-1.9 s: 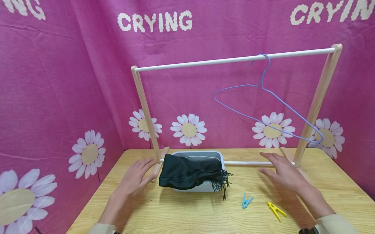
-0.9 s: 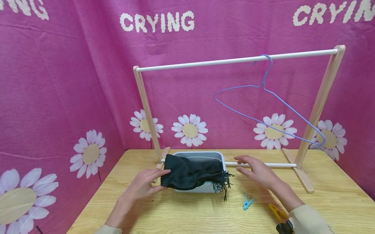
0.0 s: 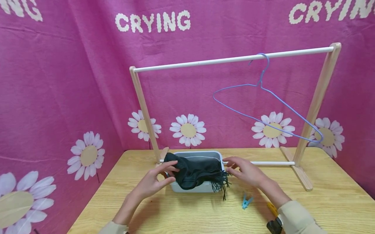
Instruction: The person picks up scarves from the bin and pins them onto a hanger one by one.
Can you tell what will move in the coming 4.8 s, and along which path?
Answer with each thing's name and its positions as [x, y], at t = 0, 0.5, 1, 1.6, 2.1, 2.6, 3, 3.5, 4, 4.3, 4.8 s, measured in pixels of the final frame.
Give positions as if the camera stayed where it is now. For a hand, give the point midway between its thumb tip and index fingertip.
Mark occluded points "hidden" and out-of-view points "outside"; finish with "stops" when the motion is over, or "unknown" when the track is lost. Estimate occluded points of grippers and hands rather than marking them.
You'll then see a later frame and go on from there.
left hand: [179, 169] [181, 170] [183, 166] [181, 155] [182, 162] stops
right hand: [225, 163] [224, 164] [224, 164] [225, 165] [225, 165] [225, 166] [230, 163] [248, 147] [261, 140] [270, 137] [291, 131]

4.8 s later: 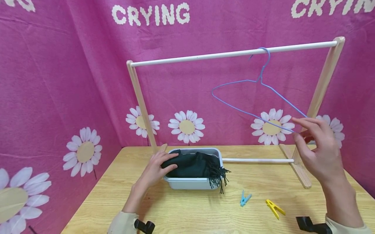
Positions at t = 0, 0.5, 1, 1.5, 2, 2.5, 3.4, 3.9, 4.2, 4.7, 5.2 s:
blue wire hanger: [261, 101] [261, 101] [260, 101] [260, 101] [258, 101] [258, 101] [260, 92] [233, 100] [220, 107] [216, 110] [212, 113]
right hand: [292, 128] [299, 126] [303, 125] [300, 126] [295, 128] [297, 127] [297, 126] [281, 131] [271, 134] [266, 136] [264, 137]

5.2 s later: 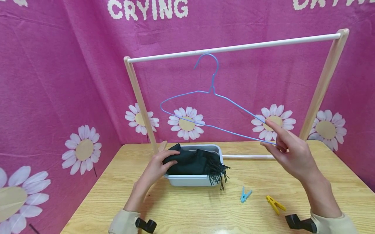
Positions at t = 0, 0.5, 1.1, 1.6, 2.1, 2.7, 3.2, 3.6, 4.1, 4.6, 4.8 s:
dark green fringed scarf: [193, 162] [193, 161] [194, 160] [194, 160] [194, 160] [194, 161] [194, 159] [198, 152] [200, 138] [201, 146] [200, 147]
blue wire hanger: [212, 110] [209, 112] [196, 127] [196, 129] [198, 127] [198, 128] [196, 131] [199, 128] [199, 119] [203, 116] [197, 122]
left hand: [181, 156] [184, 153] [185, 151] [185, 150] [185, 151] [186, 152] [183, 149] [188, 133] [189, 106] [198, 114] [196, 115]
right hand: [264, 134] [261, 135] [250, 141] [248, 142] [248, 142] [245, 141] [243, 144] [246, 142] [247, 140] [250, 138] [246, 141]

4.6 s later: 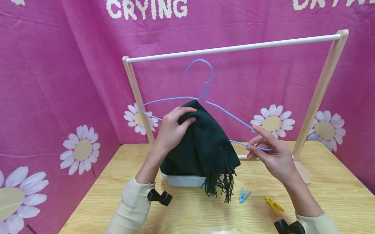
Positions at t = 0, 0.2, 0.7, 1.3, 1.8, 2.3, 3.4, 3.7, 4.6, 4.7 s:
dark green fringed scarf: [200, 146] [199, 147] [201, 147] [193, 142] [195, 163] [197, 171] [201, 177] [201, 175] [204, 176] [205, 173]
blue wire hanger: [202, 116] [196, 123] [199, 123] [198, 125] [204, 127] [207, 125] [203, 128] [198, 130] [200, 129] [202, 129]
left hand: [197, 115] [195, 116] [197, 114] [183, 88] [191, 120] [220, 150] [237, 152] [232, 144] [230, 144] [222, 148]
right hand: [249, 139] [245, 142] [252, 137] [260, 138] [268, 133] [270, 133] [268, 134] [265, 136] [269, 137] [271, 135]

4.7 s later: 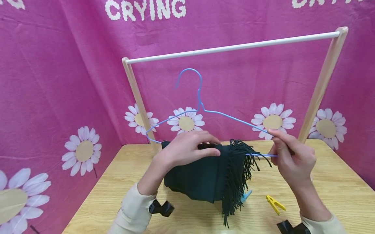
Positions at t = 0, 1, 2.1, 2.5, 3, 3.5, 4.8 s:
dark green fringed scarf: [205, 173] [211, 171] [211, 172] [208, 176] [205, 178] [208, 177] [192, 167]
blue wire hanger: [201, 129] [208, 126] [211, 125] [209, 128] [205, 131] [207, 130] [187, 122]
left hand: [222, 148] [203, 149] [164, 129] [162, 130] [157, 131] [161, 132] [141, 128]
right hand: [270, 134] [275, 132] [283, 130] [277, 132] [272, 132] [271, 131] [259, 128]

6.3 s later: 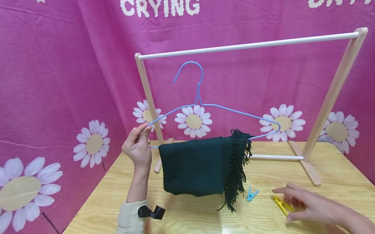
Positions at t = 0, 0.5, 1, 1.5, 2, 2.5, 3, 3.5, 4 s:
dark green fringed scarf: [201, 166] [200, 166] [201, 166] [202, 168] [204, 169] [205, 171] stops
blue wire hanger: [199, 122] [199, 122] [201, 122] [204, 124] [207, 125] [213, 128] stops
yellow clothespin: [282, 205] [282, 203] [283, 185] [276, 162] [261, 146] [246, 143] stops
left hand: [154, 124] [154, 124] [155, 125] [157, 125] [160, 126] [164, 127] stops
right hand: [277, 200] [276, 200] [284, 183] [280, 161] [267, 144] [248, 141] [247, 139] [250, 141] [250, 142]

